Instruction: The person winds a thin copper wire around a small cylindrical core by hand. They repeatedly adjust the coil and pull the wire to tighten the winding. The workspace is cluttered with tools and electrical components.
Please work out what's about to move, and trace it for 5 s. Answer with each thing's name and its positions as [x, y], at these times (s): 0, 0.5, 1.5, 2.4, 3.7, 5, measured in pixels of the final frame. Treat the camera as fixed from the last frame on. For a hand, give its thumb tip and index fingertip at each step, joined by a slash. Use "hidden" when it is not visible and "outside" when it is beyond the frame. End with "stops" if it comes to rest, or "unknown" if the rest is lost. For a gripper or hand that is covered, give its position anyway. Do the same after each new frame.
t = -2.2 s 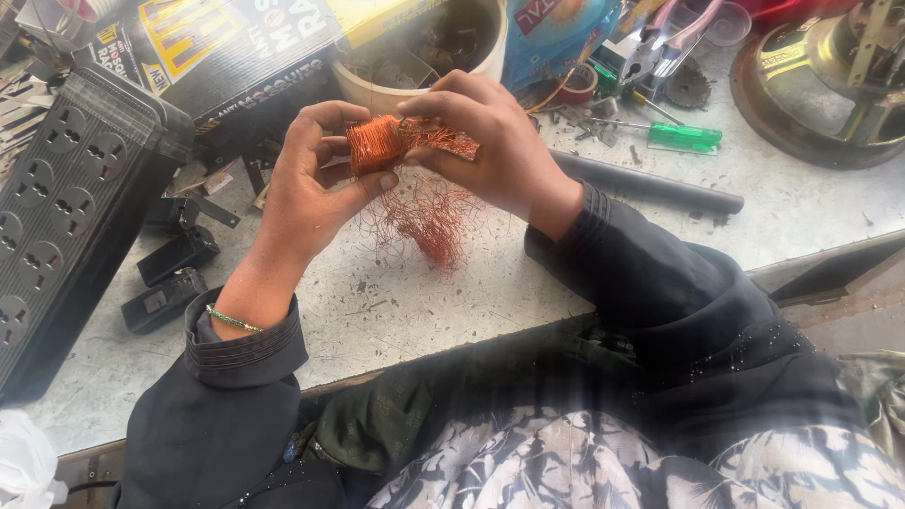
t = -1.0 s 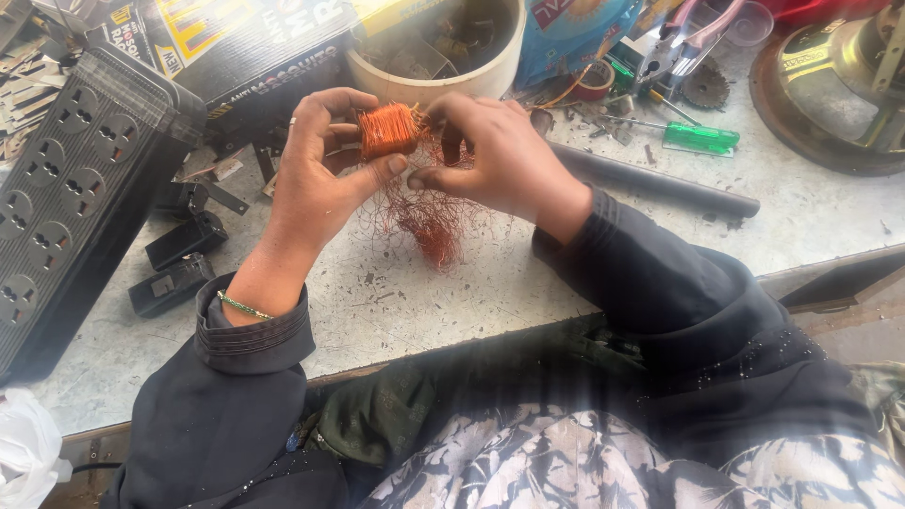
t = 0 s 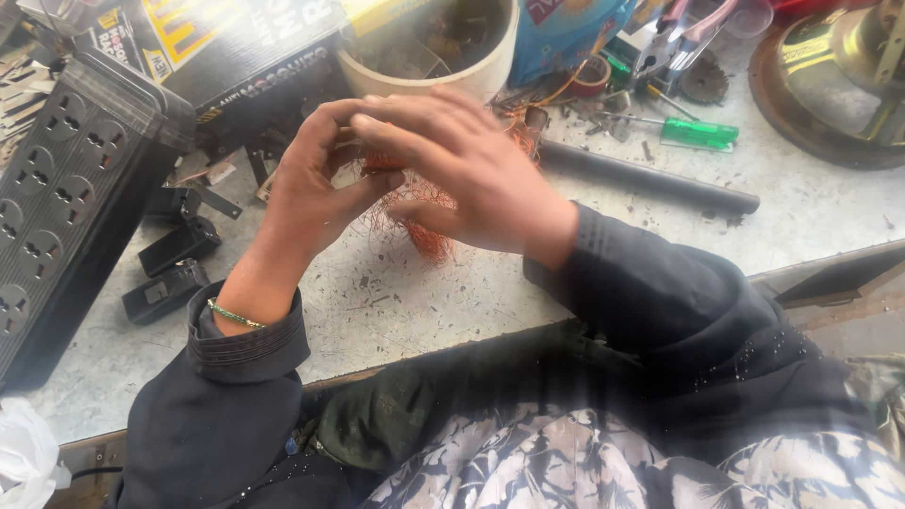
copper wire coil on a small core: [376, 153] [384, 141] [387, 158] [328, 118] [349, 118] [392, 155]
tangled clump of thin copper wire: [426, 235] [434, 244] [426, 253] [411, 227] [419, 239] [445, 256]
left hand: [398, 178]/[375, 108] [392, 172]/[371, 111] [386, 191]/[365, 123] [355, 160]/[341, 126] [354, 136]/[348, 88] [400, 192]/[386, 132]
right hand: [392, 214]/[359, 122] [411, 181]/[390, 101] [379, 203]/[384, 69] [446, 80]/[442, 33] [440, 129]/[425, 111] [464, 77]/[476, 77]

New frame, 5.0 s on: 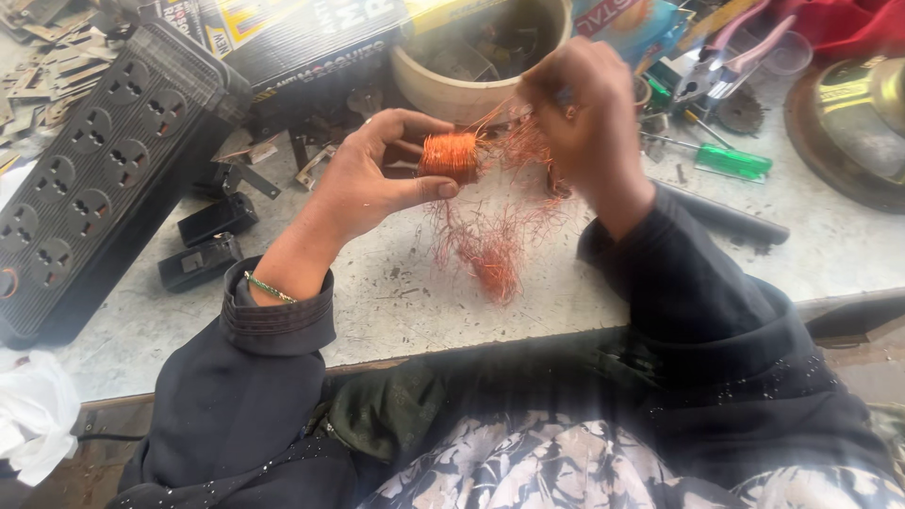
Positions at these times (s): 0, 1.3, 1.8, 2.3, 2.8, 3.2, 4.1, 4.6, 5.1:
copper wire coil on a small core: [450, 156] [392, 95] [409, 111] [428, 118] [442, 133] [466, 168] [439, 133] [441, 137] [423, 141]
tangled clump of thin copper wire: [488, 257] [455, 216] [465, 233] [476, 237] [488, 251] [503, 271] [490, 238] [494, 247] [485, 243]
left hand: [454, 191]/[445, 133] [392, 111]/[387, 65] [402, 132]/[409, 75] [432, 151]/[415, 91] [456, 170]/[432, 110] [467, 208]/[464, 147] [440, 165]/[427, 104] [448, 171]/[425, 117] [432, 160]/[403, 116]
right hand: [527, 88]/[540, 90] [528, 105]/[533, 105] [486, 138]/[480, 109] [541, 123]/[528, 75] [482, 137]/[499, 141] [548, 93]/[542, 68] [541, 99]/[537, 64] [463, 163]/[477, 136] [535, 100]/[545, 93]

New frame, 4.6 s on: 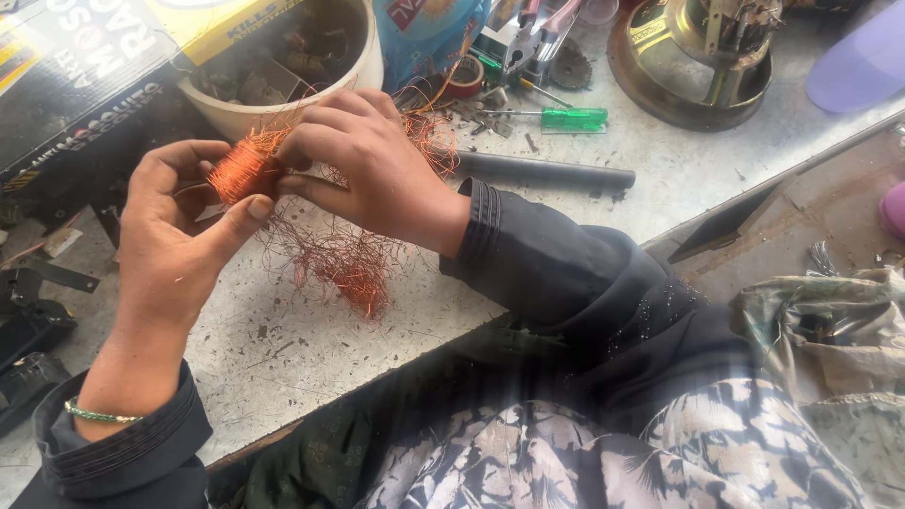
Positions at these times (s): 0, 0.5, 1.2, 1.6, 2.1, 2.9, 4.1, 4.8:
copper wire coil on a small core: [246, 170] [231, 178] [270, 199] [255, 194] [271, 193] [272, 191] [242, 203] [266, 202]
tangled clump of thin copper wire: [351, 269] [343, 265] [338, 270] [335, 278] [322, 260] [360, 290] [354, 292] [373, 284]
left hand: [265, 206]/[223, 152] [248, 197]/[196, 156] [288, 225]/[246, 160] [289, 224]/[247, 168] [271, 217]/[250, 167] [304, 223]/[265, 161] [287, 221]/[218, 127] [293, 246]/[276, 160]
right hand: [284, 191]/[289, 159] [346, 104]/[351, 95] [295, 210]/[274, 180] [288, 218]/[280, 180] [292, 231]/[251, 145] [339, 83]/[320, 90] [277, 206]/[292, 172] [373, 88]/[358, 97]

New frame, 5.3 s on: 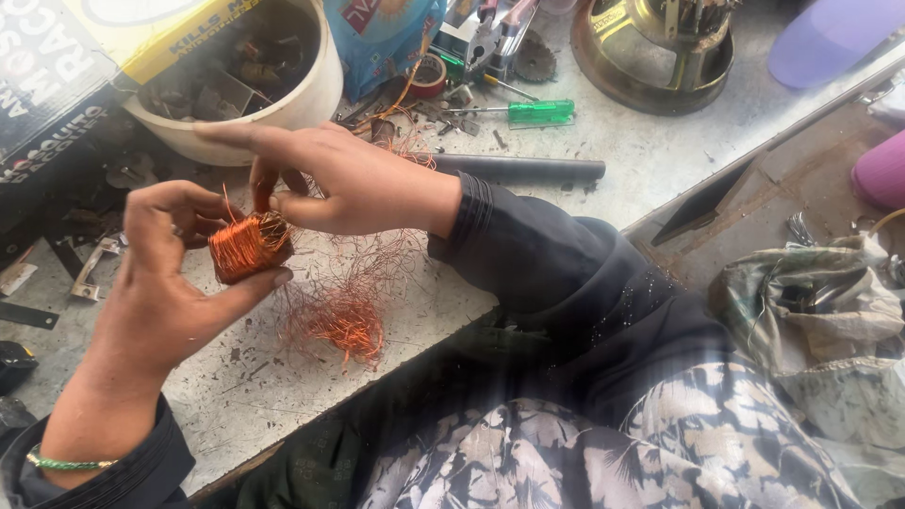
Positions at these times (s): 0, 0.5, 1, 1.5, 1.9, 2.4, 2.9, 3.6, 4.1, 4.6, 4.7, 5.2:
copper wire coil on a small core: [250, 246] [143, 187] [172, 201] [214, 187] [253, 207] [181, 173] [217, 190] [221, 210] [164, 198] [205, 213] [203, 215] [222, 212]
tangled clump of thin copper wire: [344, 320] [281, 301] [304, 301] [316, 295] [322, 301] [294, 288] [301, 305] [298, 296] [276, 288] [289, 307] stops
left hand: [282, 276]/[215, 196] [156, 208]/[144, 160] [202, 209]/[175, 174] [242, 219]/[183, 164] [275, 238]/[227, 185] [183, 191]/[145, 149] [229, 218]/[182, 157] [207, 214]/[205, 168] [130, 203]/[167, 168] [183, 218]/[175, 163] [205, 223]/[175, 160] [255, 242]/[200, 161]
right hand: [282, 195]/[198, 128] [301, 85]/[278, 74] [228, 235]/[193, 167] [255, 175]/[258, 157] [282, 131]/[265, 125] [305, 112]/[265, 97] [259, 224]/[197, 153] [237, 246]/[197, 181] [262, 168]/[245, 147] [226, 289]/[142, 198] [225, 278]/[146, 188] [255, 247]/[203, 162]

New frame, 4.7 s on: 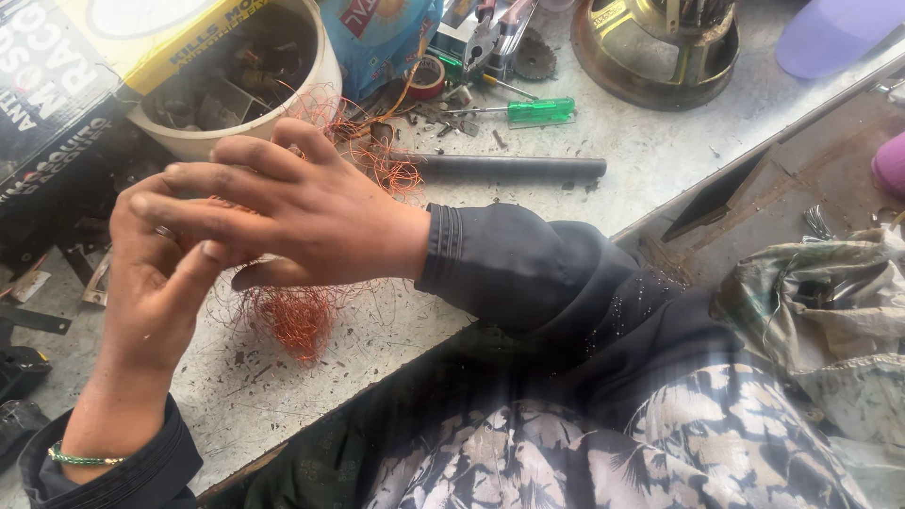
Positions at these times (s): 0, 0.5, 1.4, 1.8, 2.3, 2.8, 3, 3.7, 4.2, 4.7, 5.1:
copper wire coil on a small core: [212, 229] [230, 225] [172, 201] [182, 208] [194, 218] [215, 233] [222, 234] [179, 207] [157, 197] [169, 212] [178, 218]
tangled clump of thin copper wire: [294, 318] [298, 315] [290, 310] [301, 312] [311, 325] [302, 318] [307, 327] [286, 311] [279, 306] [274, 325] [282, 333]
left hand: [213, 237]/[185, 176] [262, 254]/[208, 177] [174, 229]/[140, 172] [176, 219]/[152, 185] [226, 236]/[184, 195] [254, 250]/[207, 195] [257, 250]/[190, 190] [200, 228]/[163, 176] [147, 203]/[134, 169] [177, 217]/[179, 185] [200, 238]/[187, 194]
right hand: [233, 290]/[156, 206] [262, 259]/[211, 178] [288, 98]/[272, 90] [239, 233]/[219, 158] [247, 235]/[243, 215] [261, 199]/[182, 182] [258, 211]/[203, 195] [267, 147]/[255, 132] [243, 206]/[259, 195] [251, 181]/[255, 207] [295, 79]/[299, 118]

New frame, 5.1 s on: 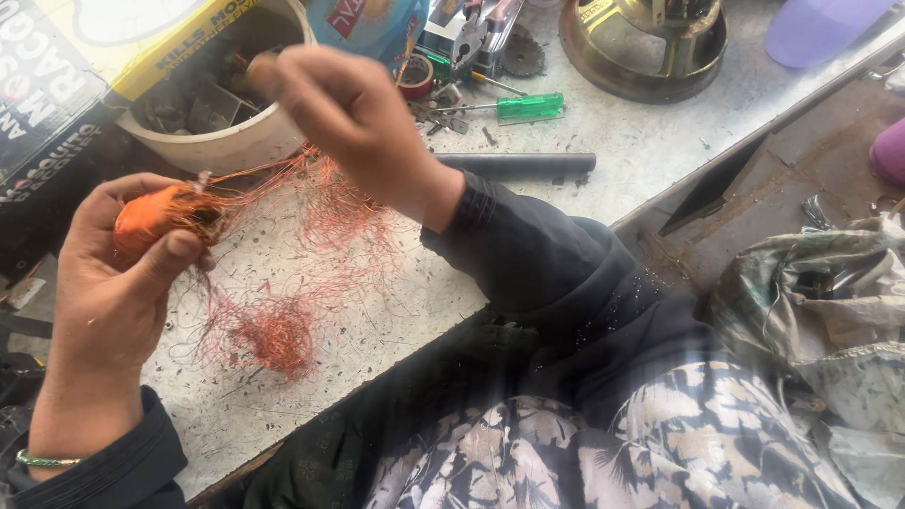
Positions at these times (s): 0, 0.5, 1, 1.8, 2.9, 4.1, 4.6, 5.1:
copper wire coil on a small core: [167, 221] [173, 213] [54, 185] [89, 175] [11, 206] [200, 235] [210, 239] [83, 214]
tangled clump of thin copper wire: [274, 334] [273, 316] [206, 276] [209, 220] [199, 259] [274, 279] [278, 285] [203, 267]
left hand: [189, 240]/[176, 197] [201, 233]/[153, 174] [73, 198]/[4, 176] [113, 194]/[42, 177] [37, 211]/outside [224, 266]/[127, 182] [246, 266]/[211, 202] [39, 227]/[86, 204]
right hand: [277, 79]/[283, 118] [272, 124]/[293, 117] [223, 245]/[192, 132] [250, 177]/[196, 160] [303, 484]/[258, 490] [232, 267]/[161, 187] [235, 258]/[222, 212] [229, 266]/[270, 224]

